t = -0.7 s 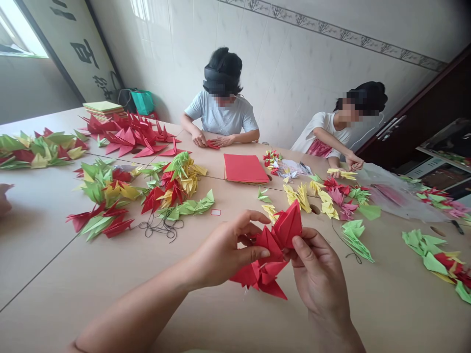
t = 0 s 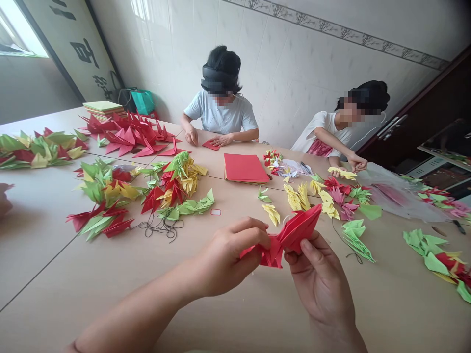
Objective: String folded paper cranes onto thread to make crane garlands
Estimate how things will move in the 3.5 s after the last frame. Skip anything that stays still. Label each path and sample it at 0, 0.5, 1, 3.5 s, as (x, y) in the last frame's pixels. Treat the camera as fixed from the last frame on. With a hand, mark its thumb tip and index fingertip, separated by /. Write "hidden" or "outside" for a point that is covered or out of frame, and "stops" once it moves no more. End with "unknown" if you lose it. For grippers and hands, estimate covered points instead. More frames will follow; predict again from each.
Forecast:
bunch of red paper cranes on thread: (278, 243) (281, 245) (282, 263) (308, 277)
left hand: (256, 250)/(270, 257) (255, 254)/(273, 262) (258, 252)/(271, 261) outside/(236, 304)
right hand: (301, 238)/(297, 230) (301, 242)/(300, 229) (296, 263)/(301, 265) (328, 259)/(318, 256)

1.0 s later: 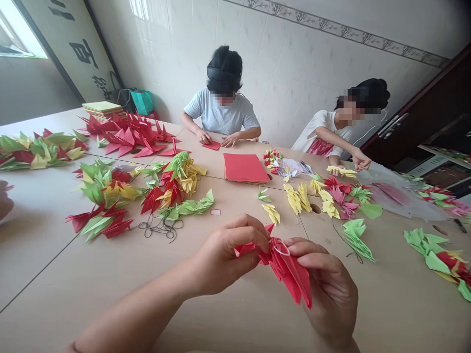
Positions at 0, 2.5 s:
bunch of red paper cranes on thread: (281, 263) (308, 277)
left hand: (257, 252)/(270, 261) outside/(235, 305)
right hand: (295, 263)/(301, 266) (327, 259)/(318, 256)

